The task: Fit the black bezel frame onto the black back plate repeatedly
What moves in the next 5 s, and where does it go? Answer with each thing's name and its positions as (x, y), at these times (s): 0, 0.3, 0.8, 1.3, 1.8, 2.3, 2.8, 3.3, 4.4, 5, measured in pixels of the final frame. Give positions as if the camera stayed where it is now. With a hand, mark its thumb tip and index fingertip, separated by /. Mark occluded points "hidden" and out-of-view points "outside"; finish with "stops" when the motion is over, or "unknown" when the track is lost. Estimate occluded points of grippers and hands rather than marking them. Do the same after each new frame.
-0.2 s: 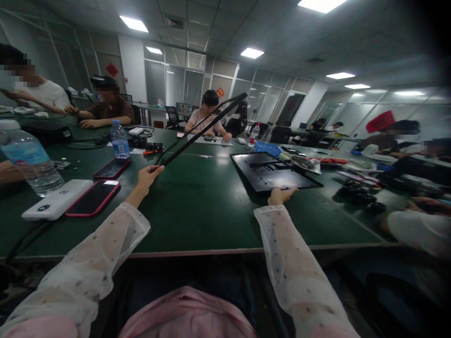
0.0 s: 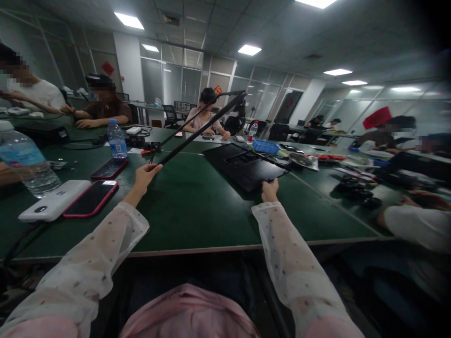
black rectangular bezel frame: (199, 127) (206, 135) (207, 164) (204, 169) (203, 171) stops
black back plate: (244, 165) (209, 171) (206, 173) (205, 171) (203, 172) stops
left hand: (164, 165)/(158, 167) (166, 167)/(160, 168) (173, 181)/(168, 177) (174, 185)/(167, 185) (157, 176)/(154, 174) (157, 173)/(156, 170) (157, 174)/(156, 171) (154, 173)/(152, 170) (155, 172)/(150, 171) (154, 173)/(149, 174)
right hand: (260, 178)/(269, 167) (247, 180)/(246, 171) (253, 170)/(254, 168) (251, 183)/(251, 173) (250, 182)/(250, 174) (252, 182)/(251, 174) (253, 183)/(251, 174) (249, 181)/(247, 172) stops

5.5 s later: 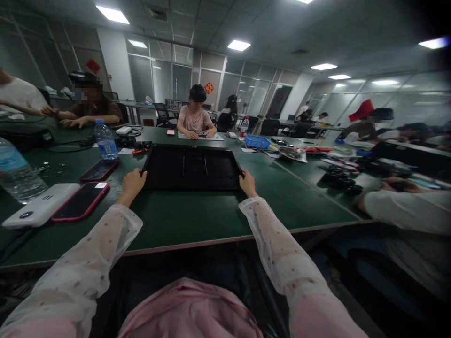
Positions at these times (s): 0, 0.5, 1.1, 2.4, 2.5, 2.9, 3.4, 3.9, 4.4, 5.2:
black rectangular bezel frame: (192, 167) (192, 168) (198, 167) (275, 164) (267, 160) (234, 144) (201, 152) (192, 169) (195, 173) (196, 167)
black back plate: (193, 168) (193, 169) (198, 167) (276, 169) stops
left hand: (146, 173)/(141, 172) (144, 171)/(140, 174) (142, 171)/(141, 174) (143, 173)/(142, 174) (143, 173)/(142, 174) (143, 170)/(135, 166) (150, 170)/(139, 163) (146, 177)/(143, 175) (151, 174)/(147, 169) (167, 182)/(161, 180)
right hand: (241, 175)/(240, 171) (235, 175)/(237, 169) (240, 174)/(240, 168) (281, 178)/(303, 172) unknown

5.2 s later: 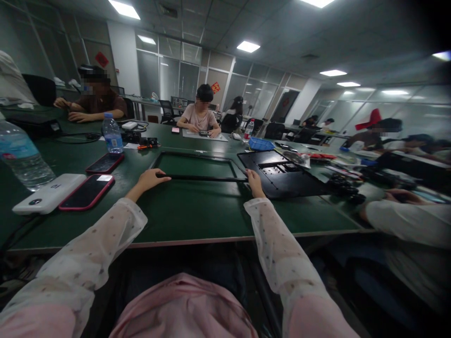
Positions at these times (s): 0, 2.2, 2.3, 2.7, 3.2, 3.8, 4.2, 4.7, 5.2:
black rectangular bezel frame: (199, 166) (206, 159) (204, 158) (204, 164) stops
black back plate: (282, 173) (282, 173) (282, 173) (282, 173) (204, 166) stops
right hand: (248, 170)/(245, 170) (250, 164)/(250, 164) (244, 172)/(248, 162) (245, 177)/(248, 167) (245, 182)/(248, 173) (247, 179)/(247, 173) stops

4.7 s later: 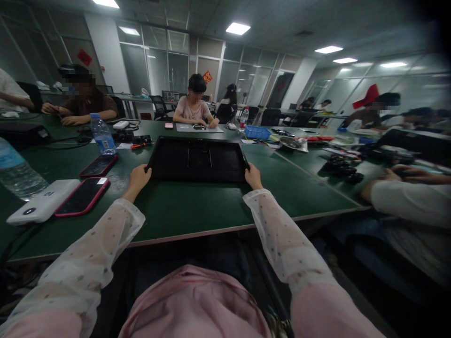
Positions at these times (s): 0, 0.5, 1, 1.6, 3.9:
black rectangular bezel frame: (198, 159) (198, 159) (197, 159) (190, 161) (189, 161)
left hand: (150, 169)/(148, 166) (150, 169)/(148, 167) (152, 167)/(150, 167) (144, 166)/(139, 172) (134, 165)/(133, 166)
right hand: (247, 169)/(246, 163) (246, 169)/(246, 163) (244, 169)/(245, 163) (239, 166)/(240, 163) (232, 164)/(232, 158)

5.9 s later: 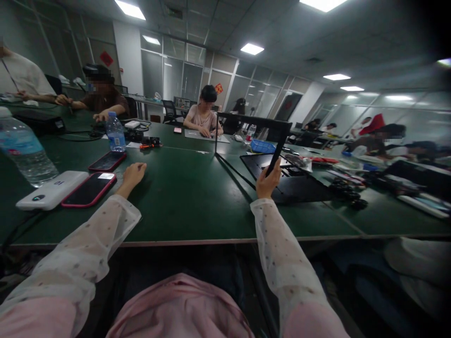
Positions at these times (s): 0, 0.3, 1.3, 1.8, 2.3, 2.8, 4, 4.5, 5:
black rectangular bezel frame: (248, 153) (226, 152) (205, 149) (199, 169) (199, 172) (198, 169) (201, 142) (188, 116) (189, 117)
black back plate: (288, 177) (288, 177) (288, 177) (288, 177) (288, 177) (288, 177) (288, 177) (286, 177) (274, 171)
left hand: (145, 165)/(145, 166) (148, 161)/(143, 157) unknown
right hand: (267, 169)/(276, 157) (264, 169)/(275, 160) (238, 175)/(246, 165) (242, 183)/(239, 181) (241, 182)/(241, 180) (259, 176)/(262, 164) (292, 186)/(313, 182) (292, 198)/(316, 199) (271, 184)/(294, 185)

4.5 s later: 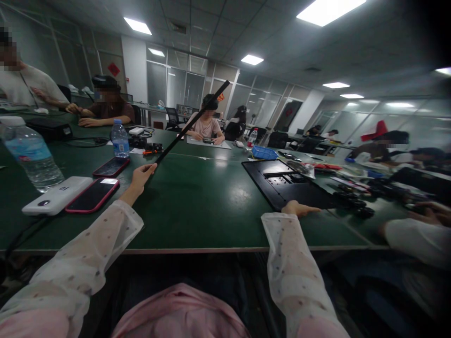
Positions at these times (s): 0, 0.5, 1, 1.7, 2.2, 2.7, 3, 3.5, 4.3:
black rectangular bezel frame: (190, 124) (191, 125) (210, 137) (209, 165) (205, 168) (206, 170) (206, 173) (206, 173) (197, 172)
black back plate: (288, 184) (275, 178) (215, 174) (207, 174) (207, 174) (207, 174) (206, 174) (206, 174) (198, 173)
left hand: (158, 163)/(155, 168) (159, 163)/(154, 167) (165, 168)/(159, 168) (173, 184)/(169, 179) (171, 186)/(169, 183) (172, 187)/(170, 184) (173, 188)/(170, 185) (159, 174)/(157, 171) (153, 174)/(146, 176)
right hand: (294, 205)/(319, 206) (273, 190)/(296, 192) (250, 186)/(251, 176) (250, 179)/(253, 173) (246, 180)/(251, 174) (248, 182)/(253, 176) (248, 183)/(252, 176) (248, 184)/(251, 178) (244, 184)/(247, 179)

